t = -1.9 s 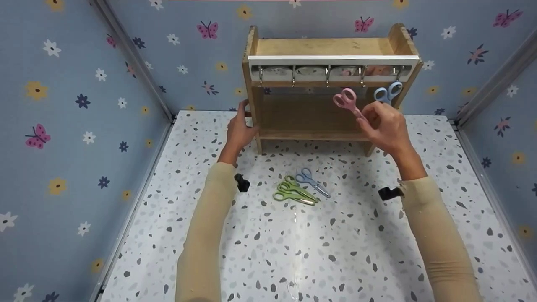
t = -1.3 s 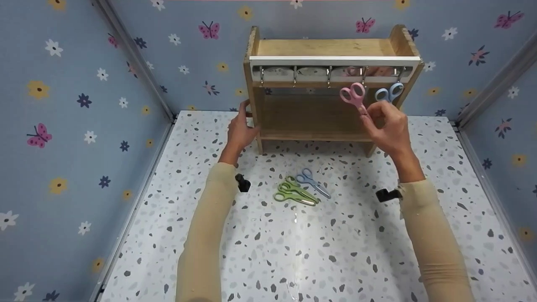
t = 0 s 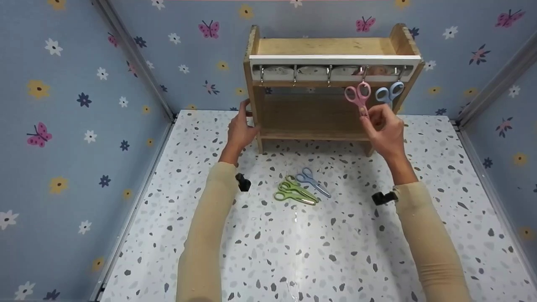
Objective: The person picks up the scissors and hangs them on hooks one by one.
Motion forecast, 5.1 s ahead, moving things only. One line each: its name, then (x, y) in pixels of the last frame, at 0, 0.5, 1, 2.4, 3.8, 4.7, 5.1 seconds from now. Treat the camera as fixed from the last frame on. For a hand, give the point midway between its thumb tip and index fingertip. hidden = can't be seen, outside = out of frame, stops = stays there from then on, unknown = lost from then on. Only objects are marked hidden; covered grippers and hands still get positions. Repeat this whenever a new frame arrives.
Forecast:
right hand: (359, 112) (357, 114) (357, 116) (353, 116) (351, 120) (340, 127) (333, 132)

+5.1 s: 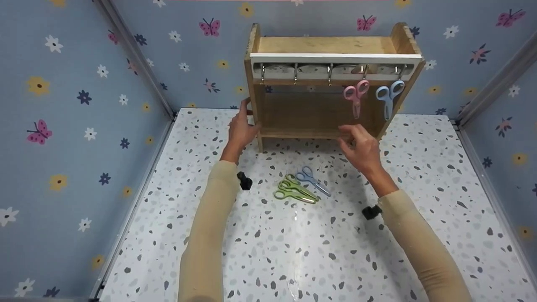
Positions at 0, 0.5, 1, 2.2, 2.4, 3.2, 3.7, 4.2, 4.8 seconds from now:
right hand: (333, 131) (325, 136) (321, 140) (312, 156) (311, 159) (309, 170) (309, 173) (309, 178) (310, 180)

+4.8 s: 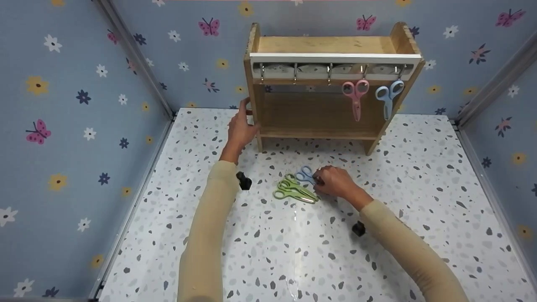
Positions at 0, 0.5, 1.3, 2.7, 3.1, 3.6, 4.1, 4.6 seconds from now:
light blue scissors: (312, 179) (312, 179) (312, 179) (311, 180) (311, 178) (312, 174) (312, 170) (313, 165)
right hand: (310, 180) (310, 180) (311, 181) (311, 181) (312, 179) (313, 175) (313, 172) (313, 168)

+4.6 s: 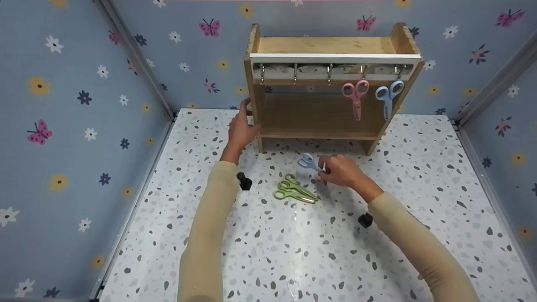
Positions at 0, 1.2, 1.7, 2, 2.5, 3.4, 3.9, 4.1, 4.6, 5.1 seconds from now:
light blue scissors: (313, 165) (317, 153) (318, 147) (319, 141) (323, 133) (324, 120) (325, 114) (325, 112) (326, 105) (327, 102)
right hand: (314, 169) (318, 155) (320, 149) (322, 145) (325, 137) (326, 125) (327, 121) (327, 119) (327, 113) (328, 110)

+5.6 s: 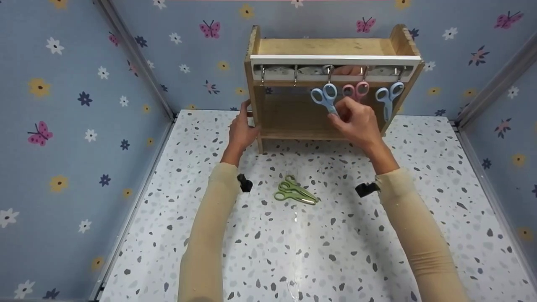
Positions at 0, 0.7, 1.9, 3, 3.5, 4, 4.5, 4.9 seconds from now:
right hand: (327, 111) (327, 111) (327, 116) (325, 118) (322, 117) (323, 118) (325, 122) (324, 127)

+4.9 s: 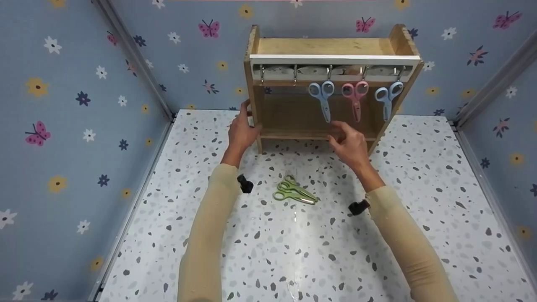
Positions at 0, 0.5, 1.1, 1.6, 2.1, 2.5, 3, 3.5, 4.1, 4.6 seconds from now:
right hand: (324, 127) (325, 132) (322, 137) (318, 140) (314, 144) (309, 149) (304, 155) (300, 161) (297, 168) (294, 176)

